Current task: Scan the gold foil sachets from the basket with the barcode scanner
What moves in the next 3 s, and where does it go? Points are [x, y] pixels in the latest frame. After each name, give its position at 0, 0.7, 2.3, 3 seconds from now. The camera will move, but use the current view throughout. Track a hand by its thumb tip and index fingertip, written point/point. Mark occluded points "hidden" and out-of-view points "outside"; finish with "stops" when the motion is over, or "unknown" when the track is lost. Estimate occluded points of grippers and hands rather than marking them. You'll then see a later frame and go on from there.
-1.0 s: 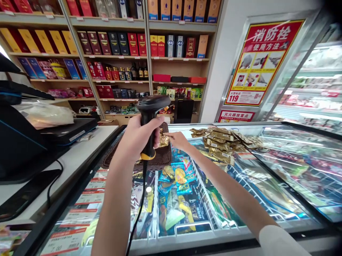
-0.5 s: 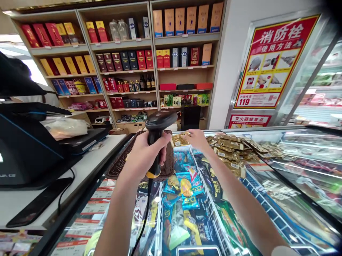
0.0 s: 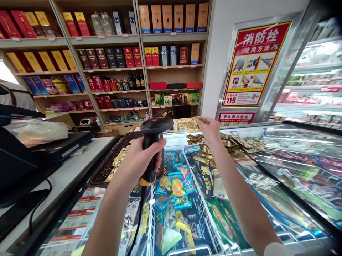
black and yellow barcode scanner: [152, 145] [158, 148] [133, 151] [149, 140]
left hand: [168, 141]/[161, 150] [174, 144]/[165, 156] [148, 147]/[145, 153] [165, 138]/[159, 145]
right hand: [195, 120]/[195, 118] [202, 116]/[204, 116] [146, 160]/[147, 161] [186, 126]/[192, 130]

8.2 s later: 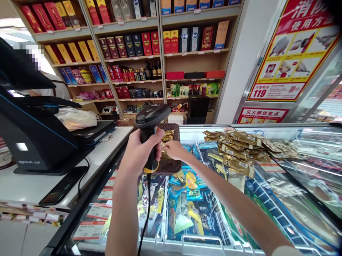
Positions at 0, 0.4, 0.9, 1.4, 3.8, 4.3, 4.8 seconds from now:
black and yellow barcode scanner: [150, 132] [158, 134] [175, 138] [177, 140] [151, 135] [164, 136] [178, 139]
gold foil sachet: [165, 154] [188, 128] [205, 115] [209, 113] hidden hidden hidden
gold foil sachet: hidden hidden hidden hidden [167, 146] [196, 127] [208, 120]
left hand: [168, 132]/[161, 134] [173, 133]/[168, 138] [190, 135]/[183, 142] [191, 138]/[184, 144] [169, 134]/[162, 139] [179, 135]/[173, 139] [193, 138]/[187, 143]
right hand: [166, 149]/[165, 153] [196, 131]/[199, 133] [216, 118]/[215, 124] [220, 117]/[219, 122] [165, 140]/[167, 143] [201, 126]/[205, 129] [209, 123]/[214, 126]

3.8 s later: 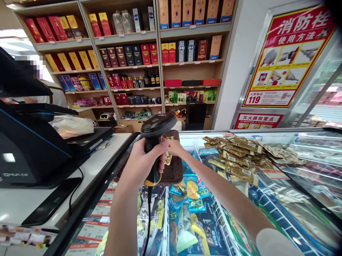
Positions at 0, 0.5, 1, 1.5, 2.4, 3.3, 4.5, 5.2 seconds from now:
black and yellow barcode scanner: [154, 144] [167, 144] [181, 147] [183, 148] [184, 149] [152, 143] [157, 139] [171, 144]
gold foil sachet: [168, 154] [197, 133] [209, 126] [203, 125] [202, 126] hidden hidden hidden
gold foil sachet: hidden hidden hidden hidden hidden [171, 161] hidden [209, 117]
left hand: [173, 142]/[165, 148] [184, 143]/[177, 148] [198, 145]/[191, 152] [199, 146]/[191, 153] [198, 145]/[192, 156] [168, 142]/[163, 146] [174, 141]/[169, 142] [187, 142]/[180, 148]
right hand: [166, 147]/[167, 150] [203, 132]/[207, 135] [211, 129]/[215, 132] [210, 126]/[215, 130] [208, 128]/[212, 131] [213, 134]/[215, 134] [164, 164]/[166, 165] [215, 123]/[215, 128]

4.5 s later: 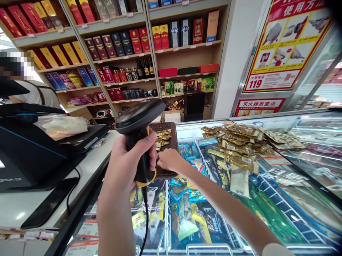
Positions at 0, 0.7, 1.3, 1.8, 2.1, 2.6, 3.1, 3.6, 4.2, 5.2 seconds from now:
black and yellow barcode scanner: [139, 136] [159, 140] [164, 145] [160, 145] [156, 143] [150, 143] [128, 141] [139, 140] [156, 141] [166, 144]
gold foil sachet: hidden [201, 104] [202, 106] [202, 111] [212, 124] hidden hidden hidden hidden hidden
gold foil sachet: hidden hidden hidden hidden hidden hidden [153, 149] [175, 147] [191, 123] [198, 115]
left hand: [159, 136]/[155, 137] [176, 136]/[169, 143] [182, 142]/[175, 153] [176, 139]/[172, 152] [174, 140]/[165, 155] [169, 140]/[160, 150] [146, 140]/[143, 147] [157, 137]/[151, 146] [173, 137]/[165, 149] [182, 140]/[175, 152]
right hand: [160, 159]/[163, 159] [210, 112]/[212, 117] [212, 112]/[212, 116] [209, 118]/[212, 119] [217, 126]/[219, 128] [220, 126]/[220, 125] [154, 155]/[150, 147] [180, 142]/[180, 140] [200, 124]/[200, 124] [207, 116]/[208, 118]

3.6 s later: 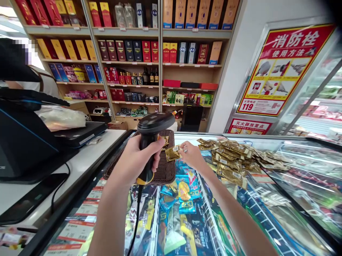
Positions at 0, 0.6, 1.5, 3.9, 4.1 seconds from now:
black and yellow barcode scanner: [150, 141] [164, 143] [172, 147] [143, 139] [143, 140]
gold foil sachet: [173, 153] [191, 132] [199, 126] hidden hidden
left hand: [167, 140]/[159, 147] [179, 142]/[170, 152] [187, 145]/[179, 156] [160, 138]/[154, 145] [162, 139]/[155, 143]
right hand: [179, 149]/[179, 147] [199, 134]/[199, 135] [206, 128]/[207, 130] unknown

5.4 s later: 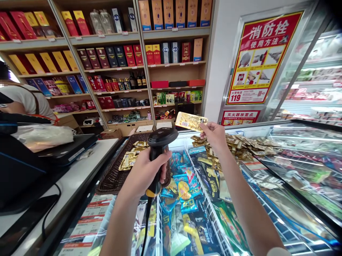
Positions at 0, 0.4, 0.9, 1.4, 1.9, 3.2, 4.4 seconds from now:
black and yellow barcode scanner: [158, 156] [156, 154] [151, 153] [115, 152] [115, 153] [141, 150] [158, 154]
gold foil sachet: [191, 122] [192, 144] hidden hidden hidden hidden hidden
gold foil sachet: hidden hidden hidden [144, 156] [145, 155] [184, 130] [198, 142]
left hand: [173, 151]/[168, 161] [172, 152]/[165, 160] [170, 153]/[161, 161] [132, 148]/[128, 152] [134, 148]/[128, 156] [157, 144]/[151, 154] [172, 150]/[169, 157]
right hand: [199, 124]/[202, 129] [194, 140]/[201, 142] [221, 133]/[222, 134] [155, 153]/[157, 155] [154, 161]/[156, 151] [188, 133]/[192, 133] [200, 138]/[202, 137]

